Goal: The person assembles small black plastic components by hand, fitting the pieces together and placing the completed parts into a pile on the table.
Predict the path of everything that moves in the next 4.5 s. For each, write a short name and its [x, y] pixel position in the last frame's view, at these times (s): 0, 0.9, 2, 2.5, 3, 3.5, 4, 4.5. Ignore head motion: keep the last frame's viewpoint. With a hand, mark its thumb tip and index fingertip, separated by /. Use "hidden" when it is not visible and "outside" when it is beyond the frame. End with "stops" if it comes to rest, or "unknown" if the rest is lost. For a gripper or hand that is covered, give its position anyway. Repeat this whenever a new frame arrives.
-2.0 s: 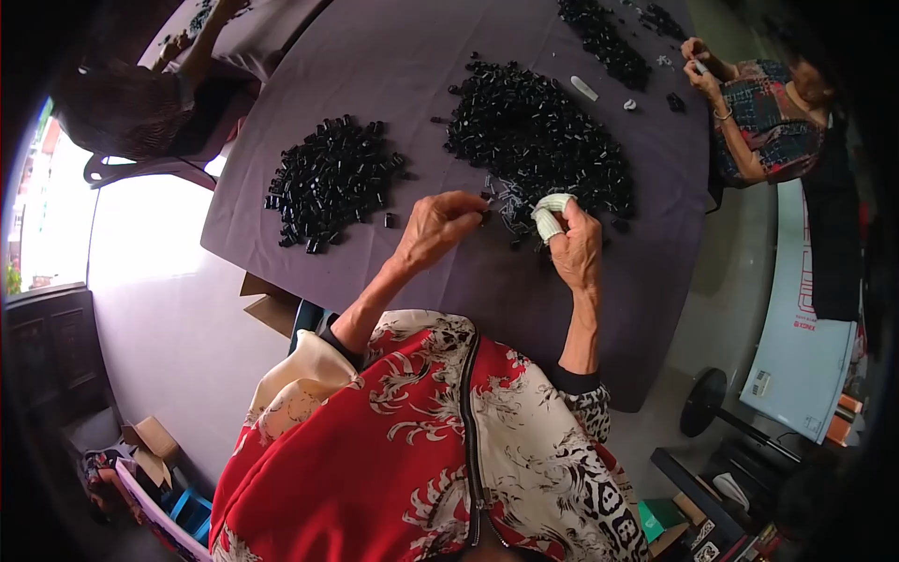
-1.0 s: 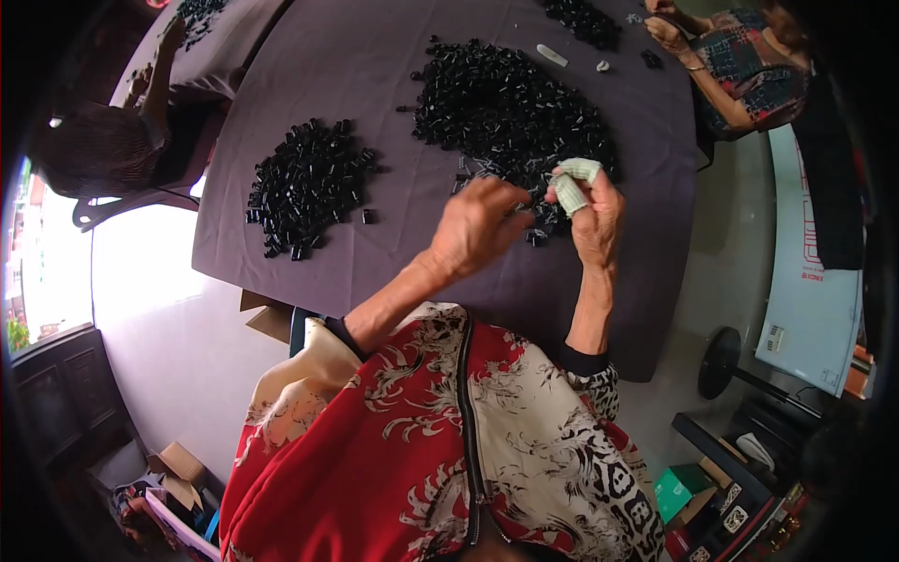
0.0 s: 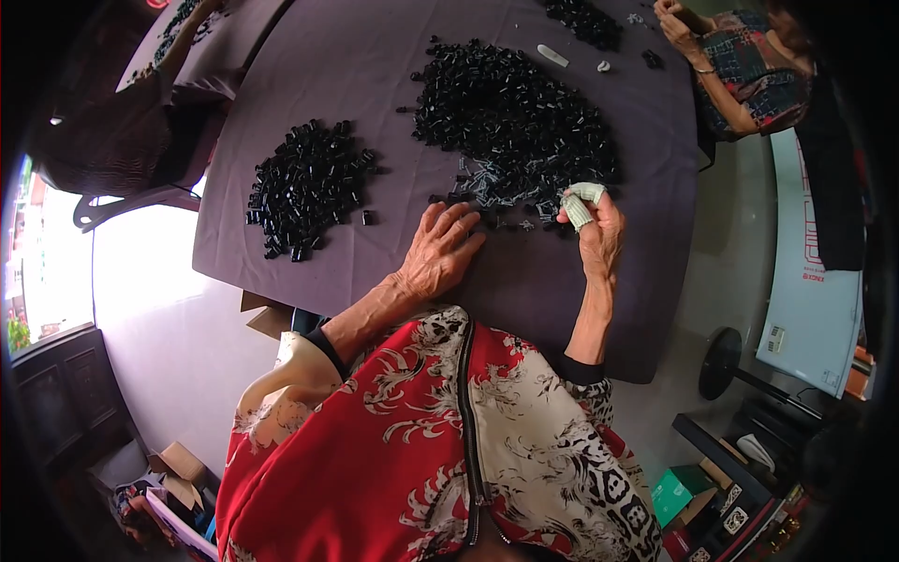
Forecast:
small black plastic piece: hidden [502, 199] [500, 188] [496, 171] stops
left hand: [467, 252]/[482, 235] [503, 194]/[503, 189] [490, 180]/[491, 177] [487, 170]/[486, 162] [496, 180]/[496, 178] [493, 175]/[493, 169] stops
right hand: [571, 200]/[567, 190] [545, 207]/[538, 194] [520, 186]/[517, 169] [516, 170]/[512, 157] [514, 172]/[515, 161] [525, 170]/[512, 156] [524, 176]/[519, 162] [516, 175]/[513, 164]

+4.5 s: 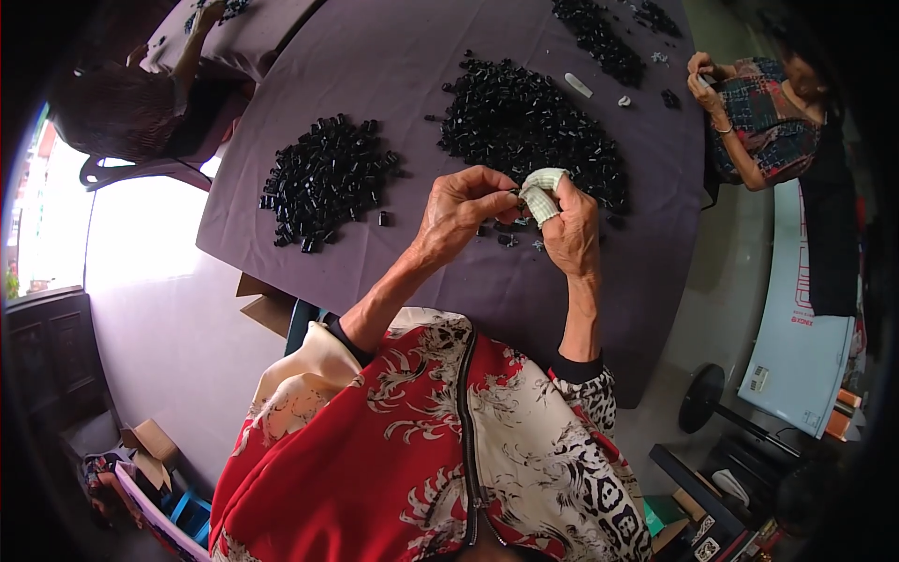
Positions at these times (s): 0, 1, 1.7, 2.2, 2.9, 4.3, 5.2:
small black plastic piece: [518, 195] [495, 173] [513, 190] [520, 181] [525, 181] [536, 187] [530, 202]
left hand: [511, 194]/[513, 190] [488, 178]/[489, 172] [502, 191]/[503, 185] [515, 183]/[516, 177] [518, 185]/[520, 180] [533, 194]/[535, 188] [519, 196]/[519, 197]
right hand: [535, 196]/[533, 185] [483, 234]/[480, 223] [544, 192]/[533, 181] [539, 190]/[529, 176] [559, 187]/[553, 174] [554, 198]/[545, 178] [535, 210]/[537, 180]

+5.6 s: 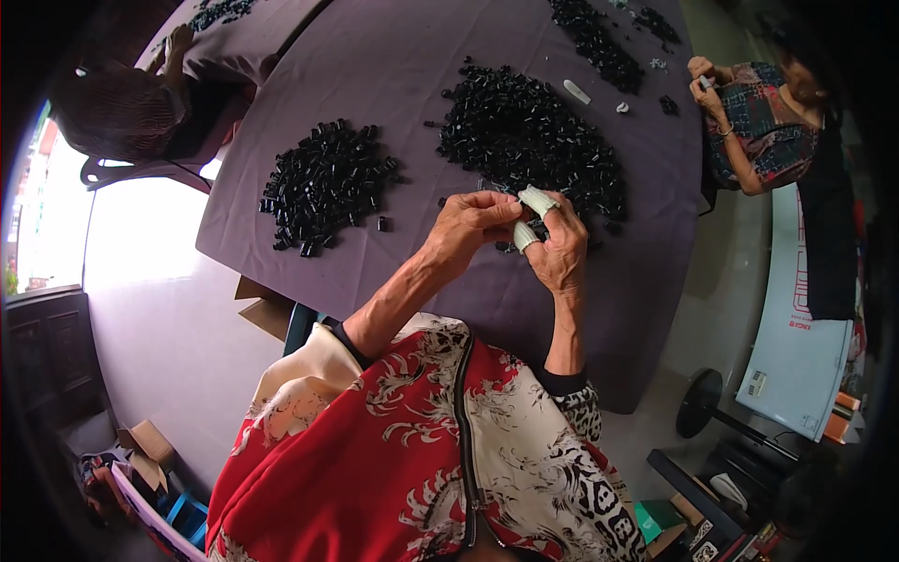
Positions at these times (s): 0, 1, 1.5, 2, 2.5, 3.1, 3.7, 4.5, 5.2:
small black plastic piece: [442, 201] [442, 201] [442, 201] [442, 201] hidden hidden [474, 201] [495, 197] [504, 208]
left hand: [512, 201]/[518, 207] [505, 238]/[506, 243] [503, 247]/[504, 251] [443, 201]/[442, 193] [458, 195]/[460, 191] [467, 203]/[466, 193] [467, 203]/[472, 193] [495, 202]/[498, 194] [494, 217]/[502, 205]
right hand: [526, 225]/[529, 194] [514, 248]/[517, 241] [502, 257]/[512, 250] [512, 237]/[517, 229] [523, 232]/[521, 227] [508, 238]/[510, 233] [486, 235]/[491, 230] [511, 218]/[516, 206] [517, 212]/[522, 206]

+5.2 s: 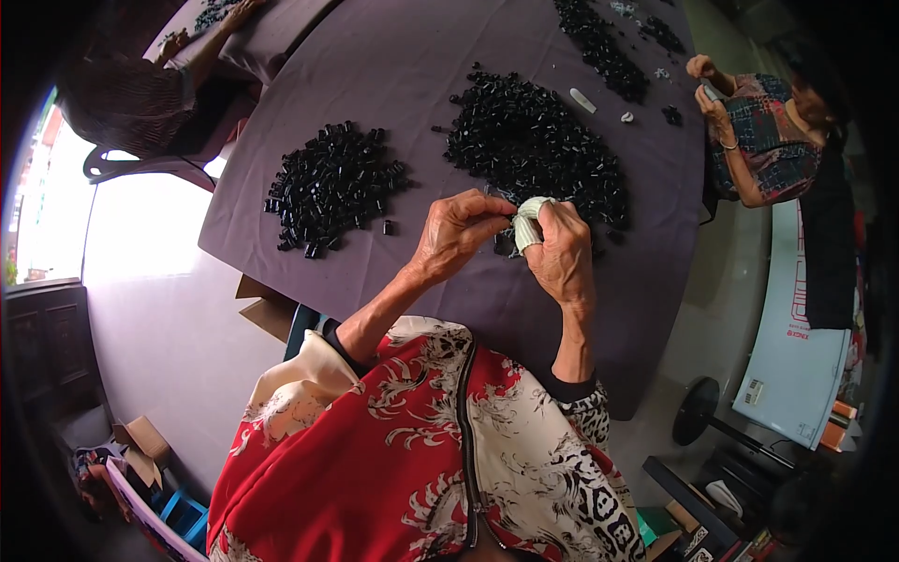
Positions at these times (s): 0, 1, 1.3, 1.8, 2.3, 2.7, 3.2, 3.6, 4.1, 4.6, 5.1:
small black plastic piece: [513, 215] [471, 169] [471, 174] [494, 191] [517, 209] [522, 211] [525, 212] [524, 214] [522, 214] stops
small black plastic piece: hidden hidden [480, 204] [515, 206] [526, 207] hidden hidden hidden hidden hidden hidden
left hand: [500, 223]/[509, 212] [465, 178]/[467, 167] [467, 182]/[470, 171] unknown
right hand: [524, 219]/[529, 213] [452, 214]/[450, 206] [485, 216]/[483, 190] [521, 218]/[526, 198] [543, 215]/[538, 195] [545, 210]/[541, 194] [550, 211]/[542, 194] [552, 216]/[542, 199] [545, 219]/[535, 200] [537, 216]/[528, 199] [528, 228]/[532, 205]

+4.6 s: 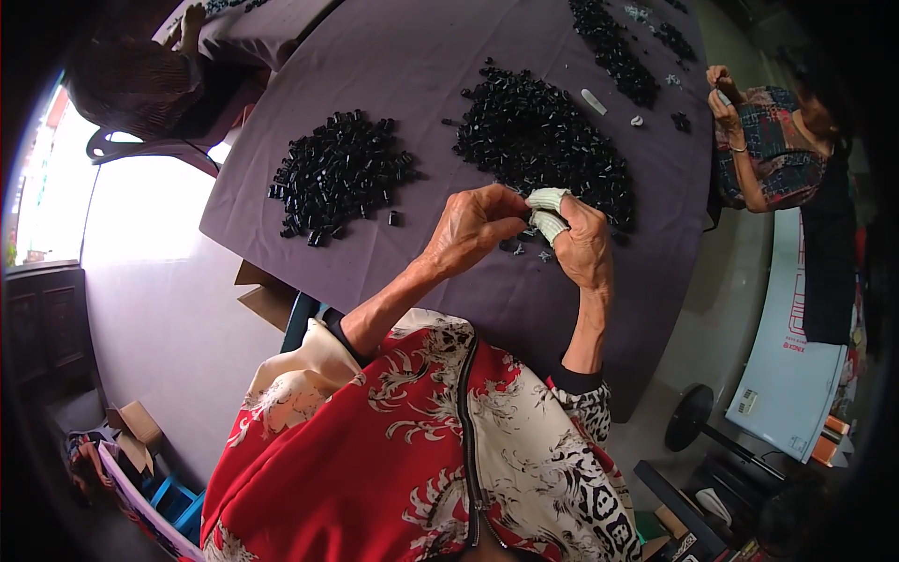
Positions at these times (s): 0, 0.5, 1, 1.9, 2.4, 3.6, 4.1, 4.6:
left hand: [518, 223]/[522, 207] [518, 214]/[517, 214] [516, 222]/[516, 221] [527, 234]/[526, 242] [523, 254]/[520, 261] [500, 261]/[509, 251] [510, 257]/[512, 245] [517, 256]/[515, 248]
right hand: [545, 214]/[537, 197] [535, 226]/[540, 203] [533, 234]/[536, 215] [528, 247]/[537, 243] [513, 260]/[531, 261] [556, 256]/[559, 246] [558, 258]/[560, 250] [542, 267]/[535, 250]

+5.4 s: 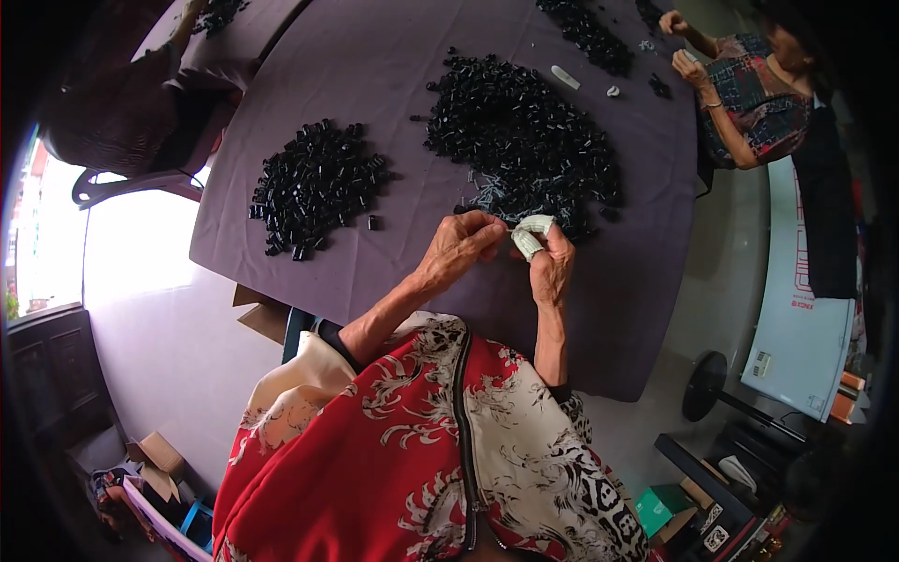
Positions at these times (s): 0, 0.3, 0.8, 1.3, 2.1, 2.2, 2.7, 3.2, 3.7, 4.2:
tiny metal spring: [510, 230] [512, 227] [518, 223] [512, 235] [522, 238] [525, 238] [524, 239] [524, 231] [524, 193] hidden
left hand: [501, 232]/[502, 233] [505, 234]/[506, 234] [500, 235]/[501, 236] [487, 225]/[488, 211] [483, 211]/[492, 200] [480, 217]/[490, 208] [501, 207]/[504, 199] [500, 210]/[502, 200] [503, 196]/[501, 189] [506, 202]/[507, 194]
right hand: [521, 235]/[521, 227] [519, 237]/[518, 228] [524, 230]/[520, 223] [526, 243]/[522, 231] [540, 245]/[532, 231] [542, 246]/[533, 232] [534, 244]/[534, 236] [537, 236]/[533, 223] [535, 199]/[533, 182] [526, 198]/[528, 184]

